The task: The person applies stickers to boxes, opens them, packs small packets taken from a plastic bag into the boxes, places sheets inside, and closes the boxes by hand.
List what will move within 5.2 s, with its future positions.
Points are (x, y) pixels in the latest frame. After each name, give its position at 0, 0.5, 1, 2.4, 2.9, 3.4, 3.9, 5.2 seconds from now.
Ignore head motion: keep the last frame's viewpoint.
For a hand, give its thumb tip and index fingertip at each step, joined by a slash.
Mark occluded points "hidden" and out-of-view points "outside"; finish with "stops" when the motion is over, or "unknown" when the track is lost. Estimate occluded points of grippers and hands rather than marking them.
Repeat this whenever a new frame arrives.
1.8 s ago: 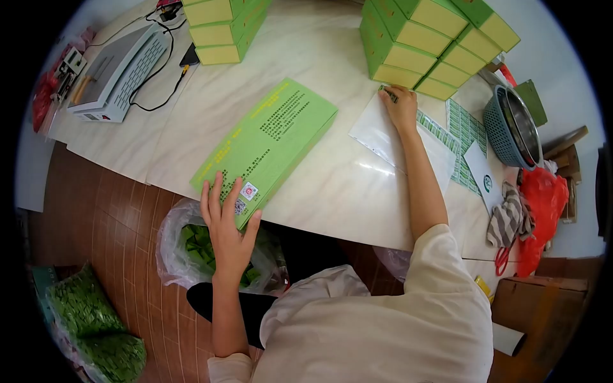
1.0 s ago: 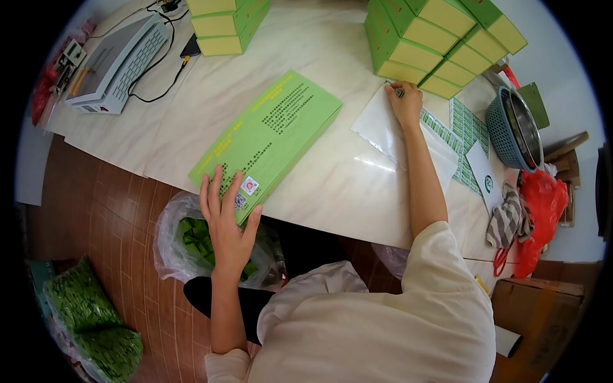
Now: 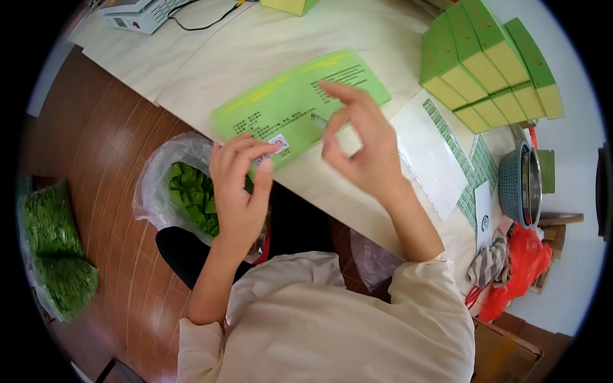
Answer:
green tea gift box: (299, 108) (299, 107) (299, 107) (299, 107) (290, 114) (315, 64) (355, 2) (351, 0)
small green and white sticker: (321, 122) (292, 160) (301, 131) (303, 129) (303, 132) (337, 77) (368, 7) (366, 9)
green tea gift box: (495, 40) (495, 40) (495, 40) (495, 40) (495, 40) (495, 40) (495, 40) (480, 24)
left hand: (270, 163)/(271, 150) (276, 158)/(280, 154) (280, 168)/(279, 153) (287, 177)/(289, 138) (352, 230)/(368, 202) (279, 221)/(284, 216) (269, 230)/(274, 223) (265, 224)/(269, 217)
right hand: (331, 133)/(339, 122) (300, 161)/(303, 135) (300, 117)/(305, 119) (305, 117)/(308, 106) (359, 87)/(355, 81) (302, 121)/(289, 81) (356, 25)/(342, 6) (479, 23)/(496, 24)

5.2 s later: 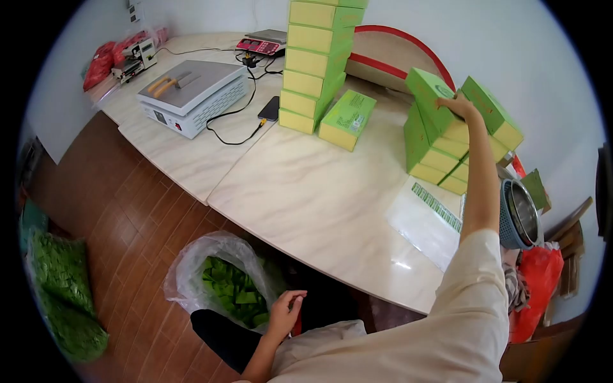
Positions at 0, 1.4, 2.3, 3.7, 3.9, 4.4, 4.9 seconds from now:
green tea gift box: (440, 103) (331, 231) (317, 214) (311, 215) stops
clear plastic bag of green packets: (227, 283) (227, 283) (227, 283) (211, 282) (189, 283) (199, 319) (189, 286)
left hand: (302, 297)/(305, 292) (275, 262)/(261, 248) (250, 176)/(264, 183) (186, 300)/(182, 299) (160, 305)/(162, 300) (180, 358)/(182, 352) (177, 295)/(179, 288)
right hand: (437, 104)/(452, 95) (388, 220)/(392, 214) (353, 208)/(350, 213) (237, 265)/(237, 261) (225, 270)/(220, 267) (256, 341)/(244, 322) (201, 248)/(205, 243)

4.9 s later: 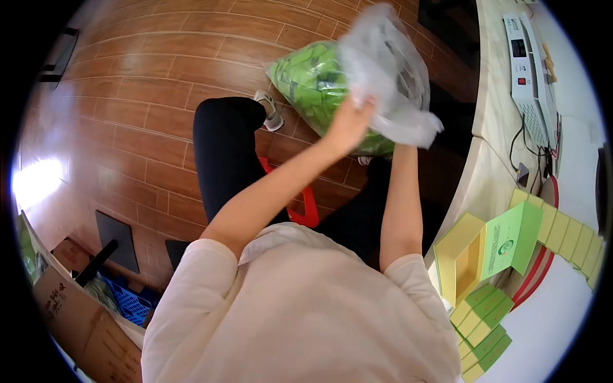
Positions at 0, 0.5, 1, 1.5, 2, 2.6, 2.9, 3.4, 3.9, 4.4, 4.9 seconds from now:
clear plastic bag of green packets: (350, 88) (318, 106) (314, 125) (319, 128) (336, 138) (329, 131) (334, 131) stops
bunch of green tea packets: hidden hidden hidden hidden hidden (316, 145) (333, 138) (324, 163) (296, 181) (293, 179) (287, 163)
left hand: (373, 99)/(374, 95) (299, 133)/(283, 101) (275, 117)/(276, 127) (314, 173)/(322, 162) (301, 156)/(294, 156) (288, 131)/(282, 135) (312, 137)/(309, 141) (310, 150)/(306, 133) (303, 148)/(321, 158) (290, 163)/(300, 170) (290, 156)/(297, 158)
right hand: (408, 106)/(407, 106) (326, 168)/(326, 158) (310, 208)/(311, 195) (322, 163)/(326, 154) (328, 164)/(337, 150) (320, 148)/(327, 142) (342, 144)/(343, 138) (361, 168)/(363, 153) (309, 200)/(294, 187) (309, 178)/(293, 162) (310, 154)/(315, 144)

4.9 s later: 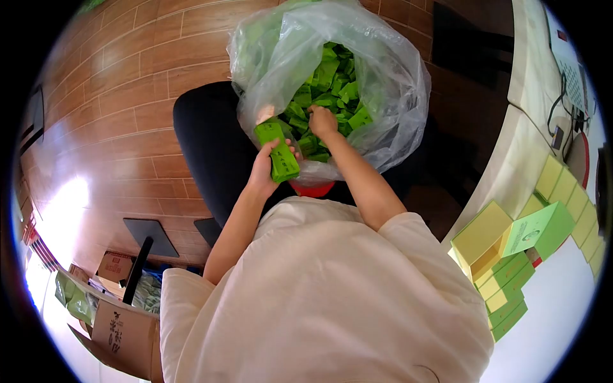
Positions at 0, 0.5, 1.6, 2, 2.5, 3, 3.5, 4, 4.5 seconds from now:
bunch of green tea packets: (278, 150) (281, 148) (289, 148) (307, 162) (319, 211) (325, 217) (317, 216) (365, 239) (500, 263)
left hand: (279, 142)/(289, 140) (279, 133)/(288, 135) (298, 135)/(284, 130) (319, 161)/(299, 140) (337, 217)/(314, 168) (342, 223)/(324, 174) (337, 225)/(319, 178) (372, 240)/(378, 201) (512, 272)/(527, 250)
right hand: (309, 118)/(313, 105) (305, 114)/(309, 109) (315, 122)/(322, 110) (324, 164)/(324, 163) (345, 202)/(345, 192) (344, 220)/(353, 209) (353, 205)/(351, 190) (388, 243)/(397, 209) (519, 270)/(527, 253)

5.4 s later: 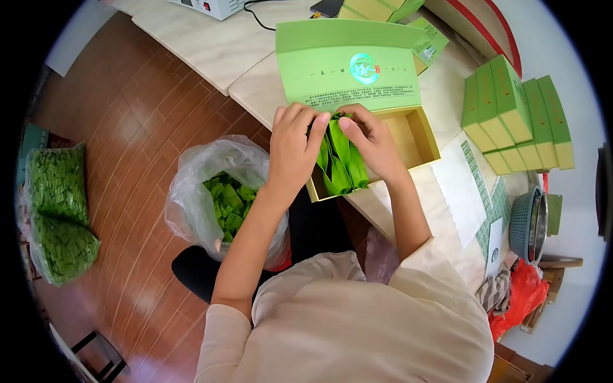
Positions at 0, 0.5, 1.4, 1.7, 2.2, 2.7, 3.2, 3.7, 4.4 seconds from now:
bunch of green tea packets: (340, 158) (333, 163) (339, 131) (334, 134) stops
bunch of green tea packets: hidden hidden hidden hidden hidden (237, 214) (235, 233) (243, 237) (244, 240)
left hand: (326, 117)/(318, 119) (328, 124)/(322, 115) (323, 173)/(305, 143) (231, 220)/(231, 215) (228, 243)/(231, 237) (223, 238)/(228, 235) (208, 238)/(216, 232) (221, 251)/(226, 238) (224, 247)/(227, 243)
right hand: (339, 121)/(339, 118) (333, 124)/(339, 123) (332, 114)/(349, 107) (236, 185)/(239, 179) (265, 231)/(257, 215) (242, 216)/(246, 204) (242, 237)/(237, 217) (245, 216)/(241, 220) (251, 224)/(249, 220)

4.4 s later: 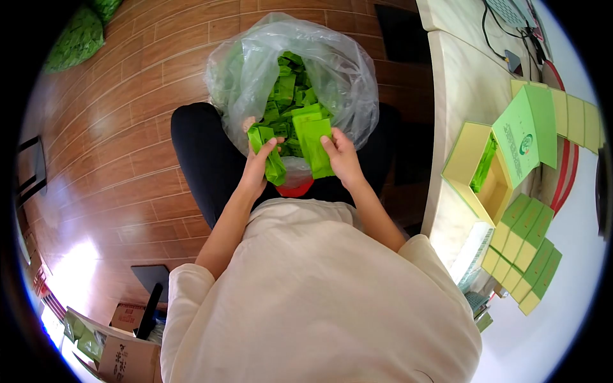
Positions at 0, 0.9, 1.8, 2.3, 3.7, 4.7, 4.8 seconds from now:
bunch of green tea packets: (297, 146) (284, 157) (264, 144) (268, 146) (457, 195) (483, 185) (480, 181)
left hand: (272, 138)/(273, 134) (294, 146)/(269, 127) (267, 126)/(260, 124) (271, 128)/(257, 124) (470, 196)/(471, 150) (504, 159)/(511, 152) (509, 159)/(518, 149)
right hand: (320, 139)/(316, 133) (302, 139)/(298, 148) (305, 169)/(307, 159) (295, 171)/(295, 165) (475, 193)/(485, 161) (501, 173)/(510, 163) (504, 177)/(510, 167)

